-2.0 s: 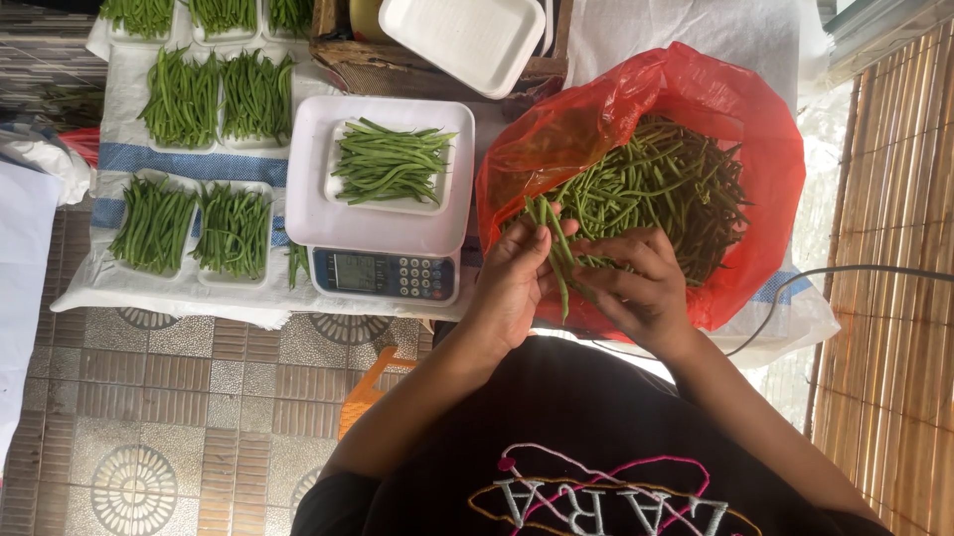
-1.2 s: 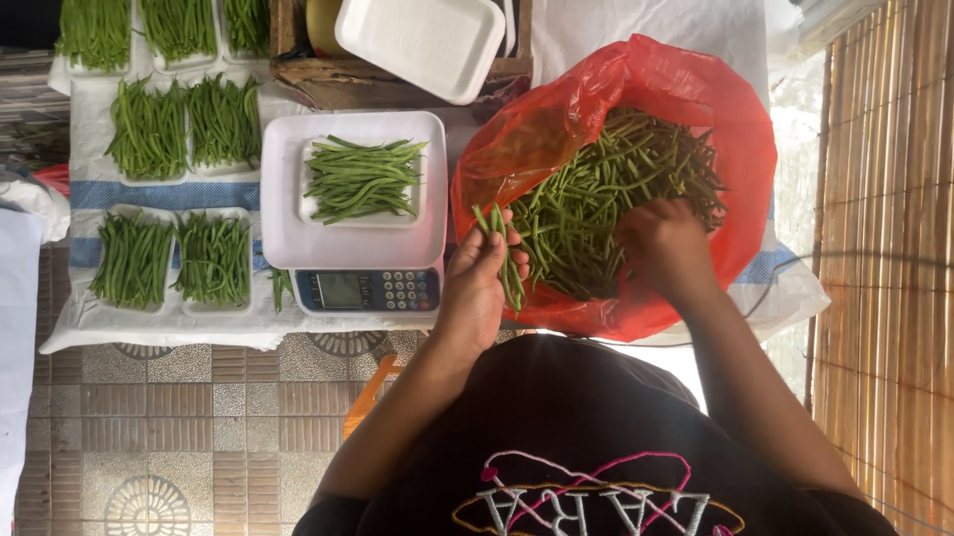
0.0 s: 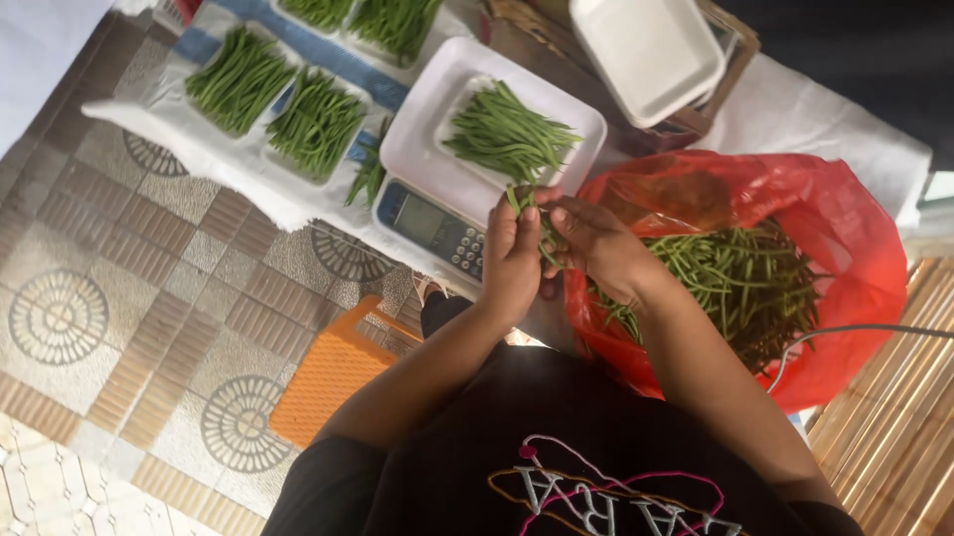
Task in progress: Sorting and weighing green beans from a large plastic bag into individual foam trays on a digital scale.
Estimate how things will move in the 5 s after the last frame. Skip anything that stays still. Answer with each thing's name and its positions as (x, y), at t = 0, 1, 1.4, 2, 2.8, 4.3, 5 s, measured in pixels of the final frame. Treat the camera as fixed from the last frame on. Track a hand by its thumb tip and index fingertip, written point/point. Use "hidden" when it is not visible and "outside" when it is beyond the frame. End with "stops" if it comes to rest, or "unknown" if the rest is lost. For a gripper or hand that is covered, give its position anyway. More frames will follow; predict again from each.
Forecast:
small bunch of green beans: (535, 223) (483, 115) (478, 115) hidden hidden hidden hidden
left hand: (537, 213)/(549, 201) (476, 150)/(463, 140) (469, 153)/(462, 145) (370, 172)/(358, 167) (421, 178)/(403, 168) (573, 261)/(573, 250) (552, 266)/(554, 253)
right hand: (548, 206)/(528, 205) (501, 124)/(501, 87) (491, 135)/(502, 81) (686, 199)/(705, 168) (882, 333)/(885, 323) (728, 302)/(735, 311) (662, 299)/(695, 312)

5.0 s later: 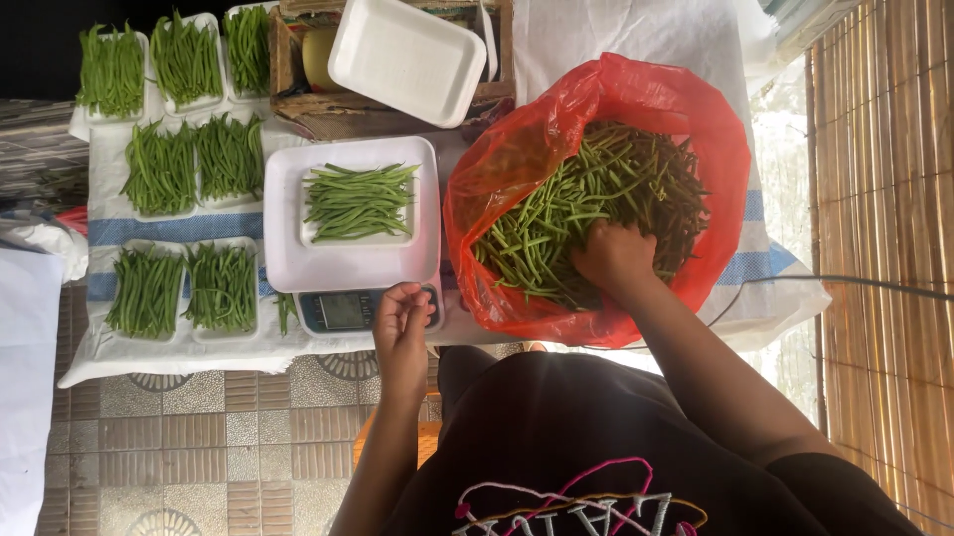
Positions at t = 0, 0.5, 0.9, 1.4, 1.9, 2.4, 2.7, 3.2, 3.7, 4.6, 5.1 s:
long green bean: hidden hidden hidden hidden (540, 222) (522, 290) (483, 273) (468, 291) (480, 293) stops
left hand: (422, 299)/(420, 288) (424, 297)/(422, 286) (428, 299)/(424, 287) (421, 302)/(417, 289) (423, 299)/(422, 289) (527, 301)/(526, 277) (475, 284)/(491, 266) (457, 277)/(464, 262) (469, 280)/(478, 258) stops
right hand: (567, 251)/(604, 242) (592, 230)/(606, 222) (557, 233)/(566, 197) (595, 229)/(584, 223) (580, 243)/(577, 236) (526, 289)/(521, 286) (588, 223)/(582, 215) (539, 267)/(544, 261) (572, 230)/(574, 219) (585, 249)/(580, 243) (575, 257)/(569, 260)

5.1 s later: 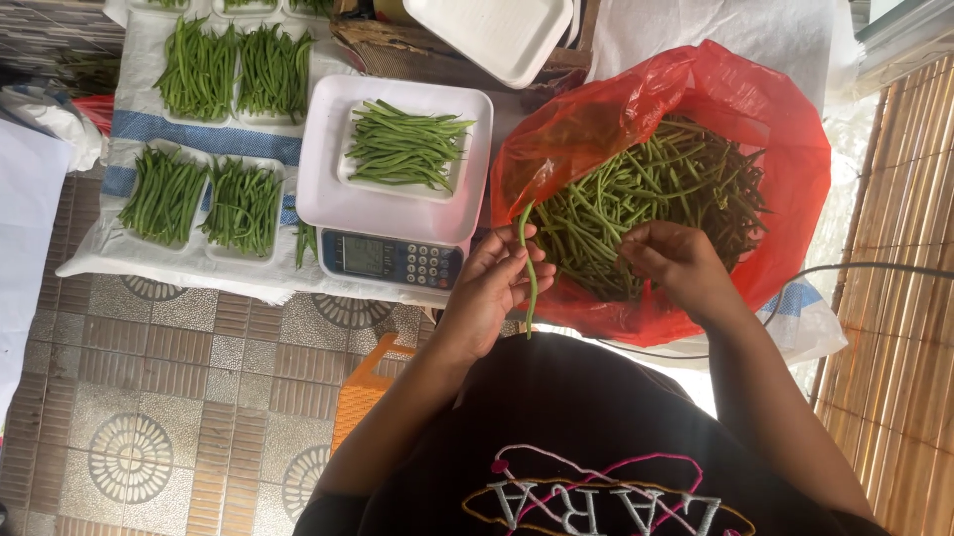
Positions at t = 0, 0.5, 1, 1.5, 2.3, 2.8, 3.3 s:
long green bean: (531, 268) (536, 270) (535, 273) (542, 275) (544, 287) (549, 319) hidden
slender green bean: hidden hidden hidden hidden (575, 289) (562, 273) hidden
left hand: (523, 251)/(533, 232) (529, 252)/(539, 232) (526, 254)/(536, 233) (532, 254)/(542, 234) (563, 280)/(561, 287) (562, 318)/(548, 344) (540, 289)/(550, 266)
right hand: (630, 248)/(621, 250) (628, 258)/(622, 263) (715, 227)/(707, 220) (657, 243)/(649, 231) (584, 276)/(585, 264) (578, 254)/(568, 248) (530, 277)/(520, 276)

